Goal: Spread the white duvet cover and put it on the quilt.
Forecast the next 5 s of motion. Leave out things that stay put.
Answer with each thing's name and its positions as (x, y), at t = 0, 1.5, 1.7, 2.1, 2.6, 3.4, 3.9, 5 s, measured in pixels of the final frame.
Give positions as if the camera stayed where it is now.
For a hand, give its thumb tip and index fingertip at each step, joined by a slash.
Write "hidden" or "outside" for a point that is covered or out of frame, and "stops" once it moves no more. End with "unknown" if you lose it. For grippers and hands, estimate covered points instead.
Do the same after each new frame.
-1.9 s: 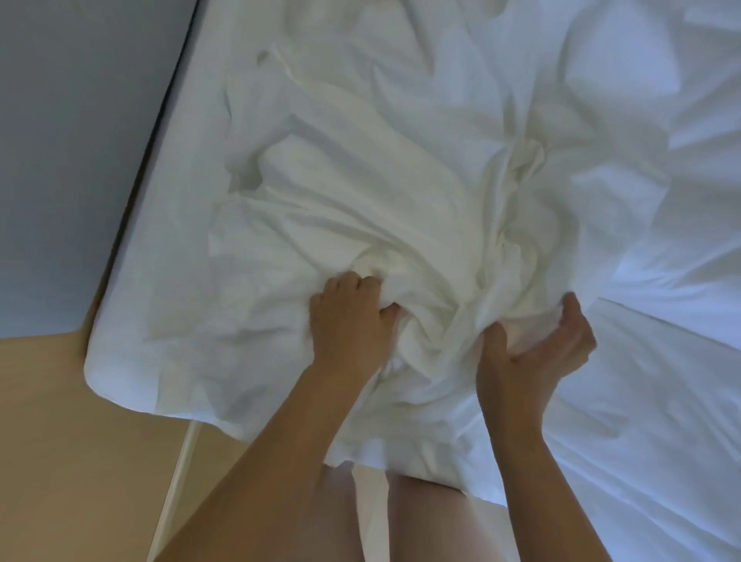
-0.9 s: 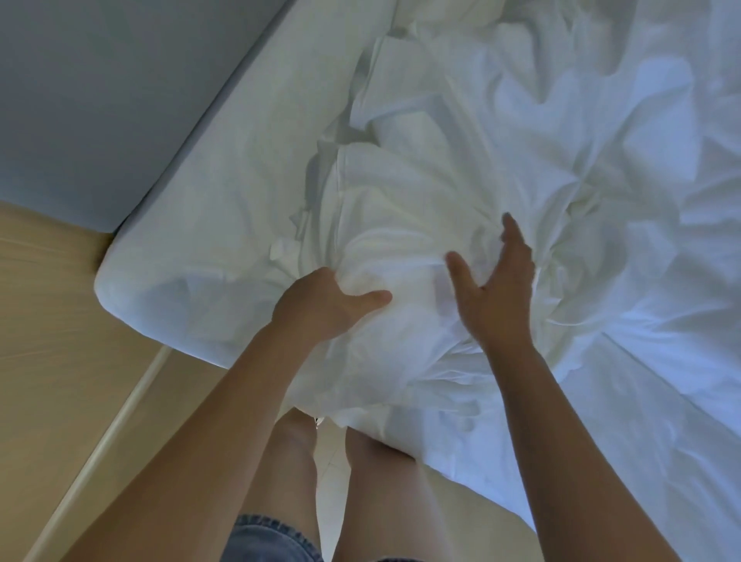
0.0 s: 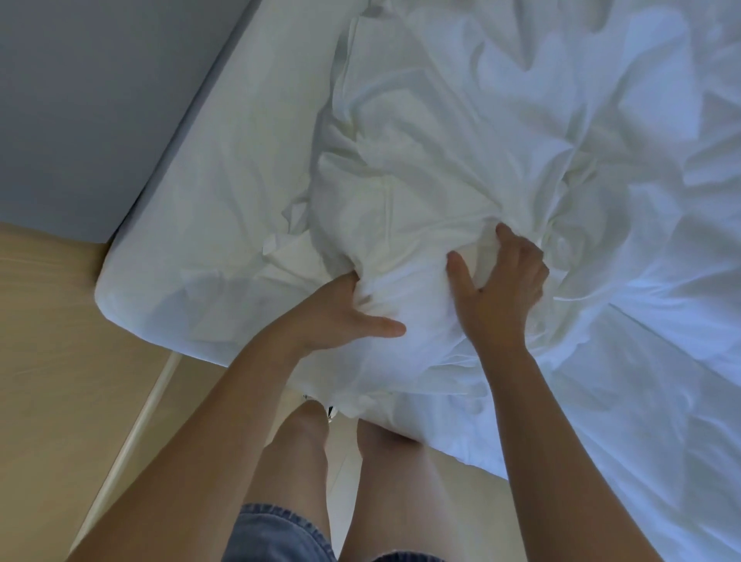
white duvet cover: (498, 197) (443, 181) (436, 186) (443, 207) (478, 224) (514, 191) (581, 15) (524, 254)
white quilt: (671, 371) (671, 371) (671, 371) (671, 371) (671, 371) (719, 365) outside outside
left hand: (409, 327)/(398, 274) (329, 152)/(324, 173) (325, 153)/(326, 178) (414, 259)/(388, 273) (427, 306)/(419, 292) (476, 116)/(490, 96) outside (439, 317)/(378, 326)
right hand: (450, 252)/(493, 227) (355, 221)/(411, 205) (375, 275)/(409, 257) (385, 281)/(391, 280) (468, 308)/(482, 311) (486, 246)/(479, 222) (533, 89)/(564, 34) (559, 390)/(574, 363)

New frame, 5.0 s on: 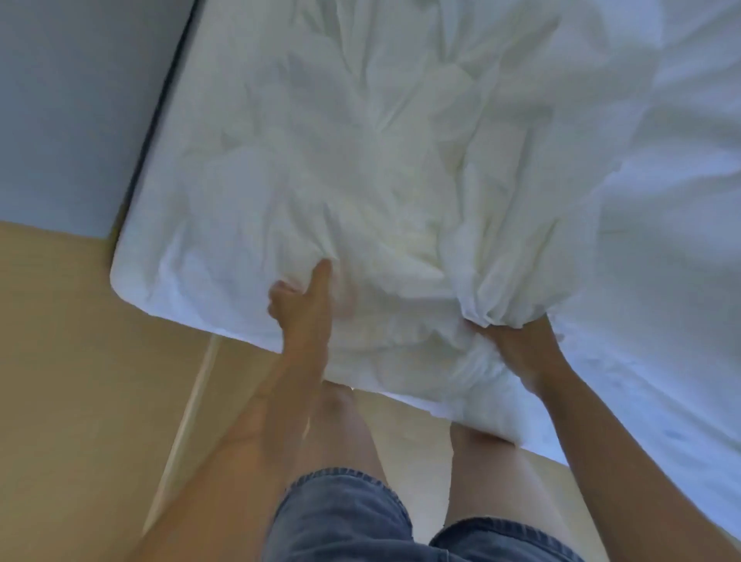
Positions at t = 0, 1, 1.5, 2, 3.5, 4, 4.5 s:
white duvet cover: (405, 185) (467, 204) (498, 228) (529, 252) (629, 325) (681, 353) (740, 385)
white quilt: (677, 255) outside outside outside outside outside outside
left hand: (331, 258)/(296, 277) (434, 322)/(428, 326) unknown
right hand: (458, 317)/(473, 288) (734, 421)/(731, 390) unknown

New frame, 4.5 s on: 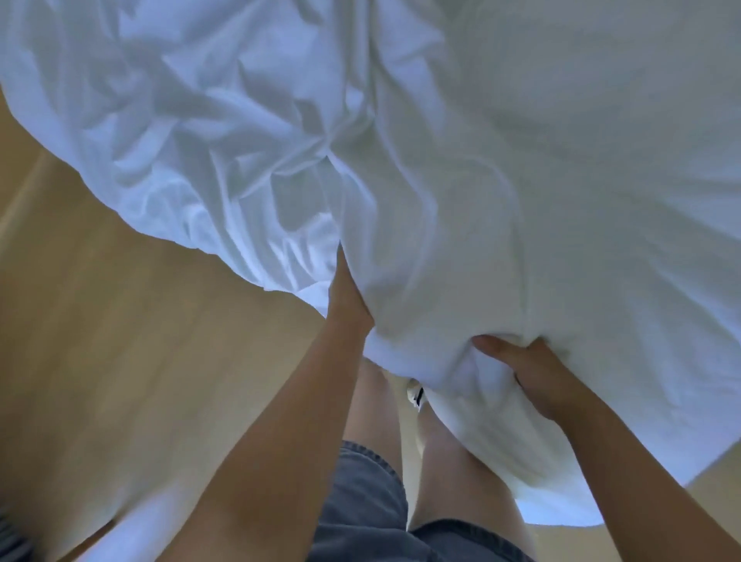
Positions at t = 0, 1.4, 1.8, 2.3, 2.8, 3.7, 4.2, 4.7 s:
white duvet cover: (336, 174) (343, 230) stops
white quilt: (660, 267) outside stops
left hand: (374, 232)/(380, 246) outside/(655, 554) outside outside outside outside outside outside
right hand: (464, 338)/(466, 320) outside outside outside outside outside outside outside

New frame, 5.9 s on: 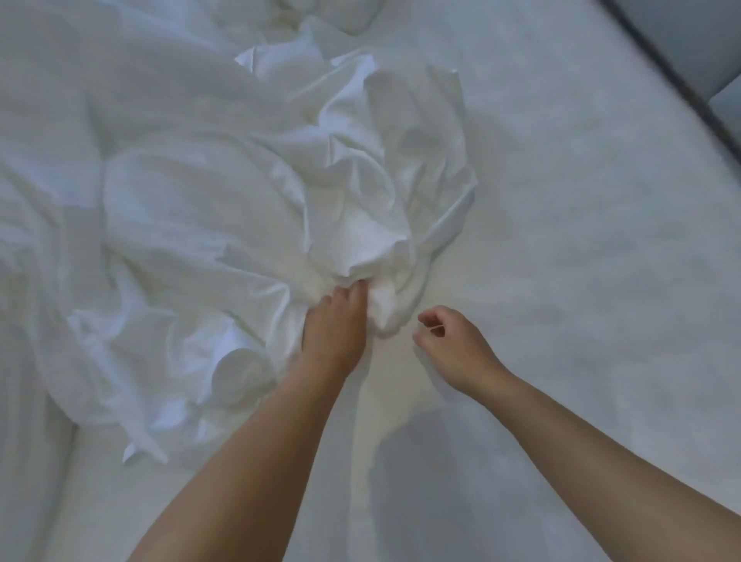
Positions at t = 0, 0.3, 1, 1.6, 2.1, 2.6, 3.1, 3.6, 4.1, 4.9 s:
white duvet cover: (232, 209) (228, 209) (196, 177) (158, 160) (189, 235) (193, 285) (147, 289) (100, 292) (150, 207) (125, 202)
left hand: (357, 312)/(358, 271) (301, 279)/(314, 274) (318, 223)/(303, 195) (190, 251)/(193, 234) (292, 358)/(250, 304) (149, 395)/(172, 404) (148, 416)/(156, 381) (288, 362)/(311, 352) (221, 267)/(167, 213) (102, 249)/(81, 277)
right hand: (413, 325)/(414, 314) (356, 245)/(369, 248) (311, 272)/(306, 251) (259, 244)/(270, 189) (275, 357)/(277, 327) (297, 392)/(286, 401) (312, 346)/(294, 349) (257, 321)/(297, 288) (227, 301)/(234, 263) (275, 178)/(263, 194)

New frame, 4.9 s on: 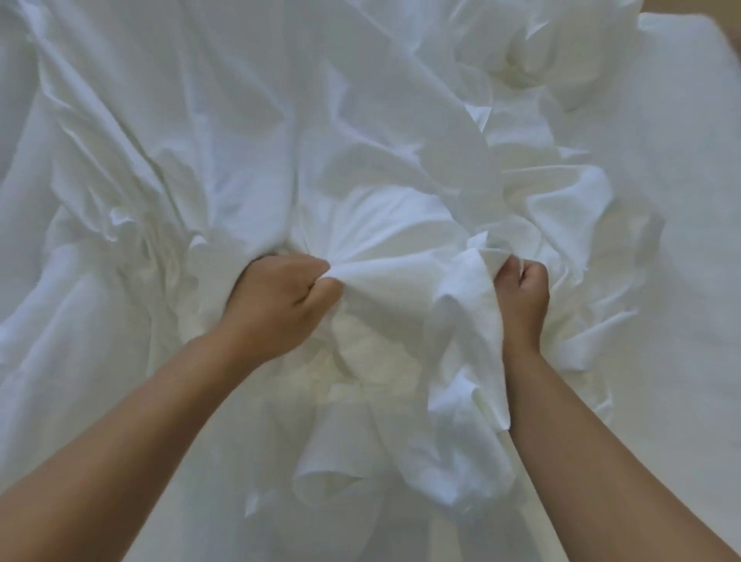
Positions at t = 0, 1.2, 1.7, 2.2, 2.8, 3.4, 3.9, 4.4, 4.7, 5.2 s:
white duvet cover: (359, 220) (359, 168) (380, 170) (398, 176) (396, 201) (391, 206) (360, 170) (357, 175) (359, 189) (362, 227)
left hand: (334, 272)/(304, 295) (276, 14)/(263, 25) (479, 225)/(413, 157) (429, 90)/(406, 97) (421, 315)/(386, 298) (428, 253)/(402, 275) (398, 198)/(386, 226) (406, 198)/(396, 218) (422, 237)/(416, 242) (361, 236)/(377, 259)
right hand: (509, 254)/(503, 271) (590, 195)/(566, 231) (561, 197)/(519, 217) (583, 166)/(575, 200) (443, 317)/(451, 297) (450, 313)/(463, 317) (444, 261)/(409, 269) (463, 297)/(462, 308) (458, 228)/(431, 252) (365, 368)/(363, 349)

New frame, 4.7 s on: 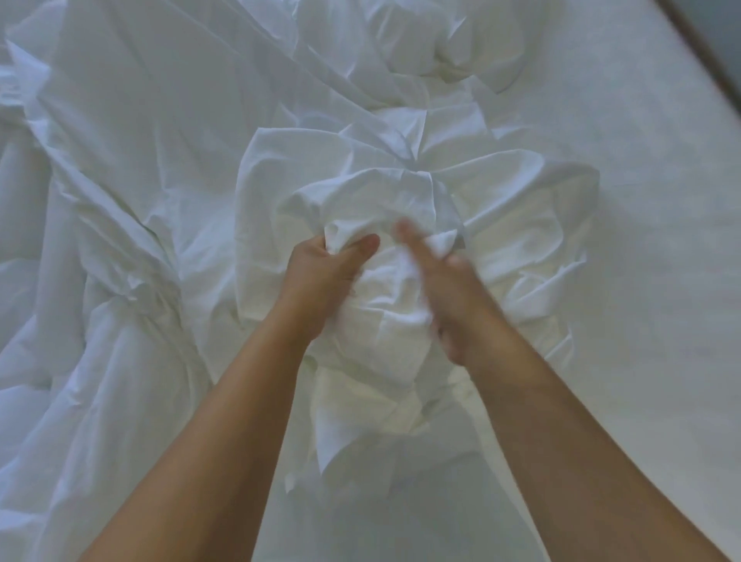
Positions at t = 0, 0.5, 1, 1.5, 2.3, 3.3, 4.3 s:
white duvet cover: (318, 209) (329, 236) (331, 236) (331, 235) (527, 258) (693, 325) outside
left hand: (374, 235)/(373, 239) (330, 244)/(348, 259) (326, 239)/(338, 276) (296, 228)/(297, 248) (649, 415)/(612, 387) outside/(663, 424) outside
right hand: (391, 223)/(384, 245) (354, 345)/(353, 333) (424, 363)/(437, 384) (331, 284)/(340, 279) outside outside outside

